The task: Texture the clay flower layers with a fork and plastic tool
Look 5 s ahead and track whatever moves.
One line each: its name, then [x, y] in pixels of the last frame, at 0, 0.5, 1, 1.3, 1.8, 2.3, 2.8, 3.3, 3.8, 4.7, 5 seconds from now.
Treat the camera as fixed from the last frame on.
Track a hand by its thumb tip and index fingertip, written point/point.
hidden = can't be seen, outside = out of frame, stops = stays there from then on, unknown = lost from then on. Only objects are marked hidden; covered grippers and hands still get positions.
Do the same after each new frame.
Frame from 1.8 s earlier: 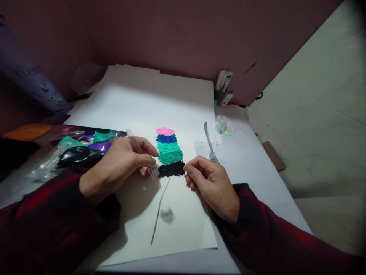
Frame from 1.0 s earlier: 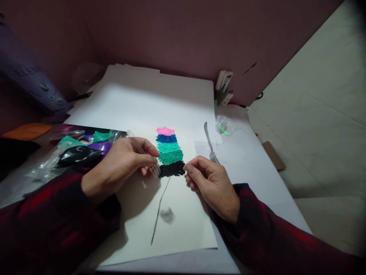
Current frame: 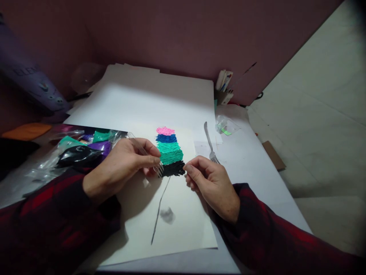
left hand: [163, 161]/[160, 157] [170, 161]/[165, 161] [171, 162]/[166, 162] [168, 164]/[165, 164] [166, 165]/[160, 162] [169, 159]/[164, 158] [171, 161]/[165, 159] [169, 163]/[165, 161] [165, 164]/[163, 161] [164, 168]/[157, 164] [162, 168]/[157, 163]
right hand: [187, 166]/[187, 174] [187, 166]/[187, 174] [188, 166]/[187, 174] [188, 166]/[187, 174] [188, 166]/[188, 174] [187, 166]/[187, 174] [187, 166]/[187, 175] [187, 165]/[186, 174] [184, 173]/[184, 175] [178, 188]/[183, 190] [178, 188]/[183, 190]

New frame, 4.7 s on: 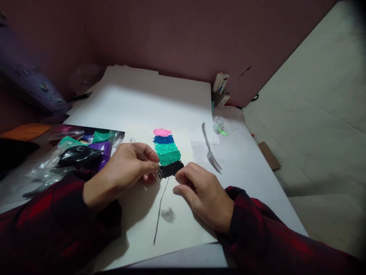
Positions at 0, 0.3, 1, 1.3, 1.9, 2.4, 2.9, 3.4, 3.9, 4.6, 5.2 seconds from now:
clear plastic fork: [146, 159] [145, 159] [142, 157] [143, 158] [142, 156] [140, 153] [142, 157] stops
left hand: [164, 166]/[158, 163] [162, 167]/[157, 162] [158, 164]/[155, 158] [159, 165]/[156, 159] [159, 163]/[155, 158] [157, 160]/[154, 155] [158, 165]/[156, 159] [158, 160]/[154, 156] [156, 165]/[155, 159] stops

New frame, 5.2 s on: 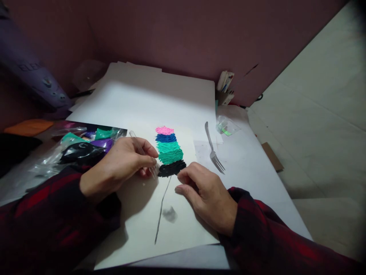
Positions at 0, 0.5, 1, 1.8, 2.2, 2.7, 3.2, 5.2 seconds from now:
clear plastic fork: [144, 154] [142, 151] [144, 152] [142, 151] [142, 148] [143, 152] [128, 139] [189, 160]
left hand: [159, 162]/[156, 157] [160, 159]/[156, 154] [162, 159]/[157, 155] [158, 159]/[154, 154] [160, 156]/[156, 152] [160, 158]/[156, 155] [157, 142]/[151, 138] [188, 261]/[202, 225]
right hand: [180, 186]/[185, 187] [179, 186]/[185, 187] [180, 186]/[184, 187] [180, 185]/[184, 188] [179, 184]/[183, 187] [180, 185]/[184, 187] [180, 185]/[184, 188] [174, 159]/[172, 156]

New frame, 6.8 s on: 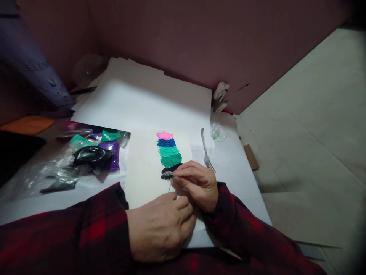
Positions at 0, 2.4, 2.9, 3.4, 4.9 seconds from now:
clear plastic fork: [184, 176] [183, 177] [182, 179] [181, 183] [196, 175]
right hand: [177, 178]/[173, 177] [175, 178]/[173, 176] [174, 180]/[171, 179] [173, 181]/[171, 179] [190, 175]/[185, 170]

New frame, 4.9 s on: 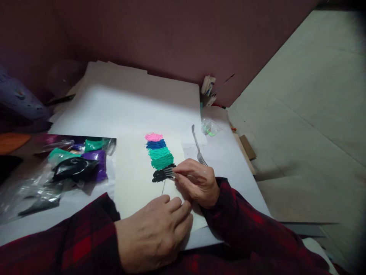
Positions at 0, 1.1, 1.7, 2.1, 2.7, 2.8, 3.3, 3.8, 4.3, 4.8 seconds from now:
right hand: [179, 176]/[173, 172] [179, 180]/[170, 178] [178, 182]/[169, 179] [180, 180]/[170, 178] [179, 182]/[170, 180] [177, 182]/[168, 181] [177, 182]/[168, 180] [178, 182]/[170, 181] [183, 177]/[175, 175] [183, 171]/[178, 169]

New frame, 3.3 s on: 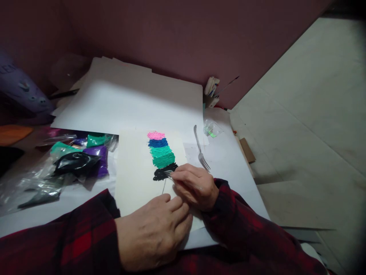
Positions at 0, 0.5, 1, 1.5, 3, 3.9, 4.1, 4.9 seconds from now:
clear plastic fork: [184, 177] [185, 176] [193, 175] [191, 170] [175, 177] [177, 173] [179, 173] [175, 177]
right hand: [179, 181]/[170, 179] [180, 181]/[172, 180] [185, 176]/[178, 174] [185, 171]/[180, 168] [173, 177]/[165, 177] [176, 176]/[167, 176] [177, 177]/[168, 175] [171, 179]/[161, 175]

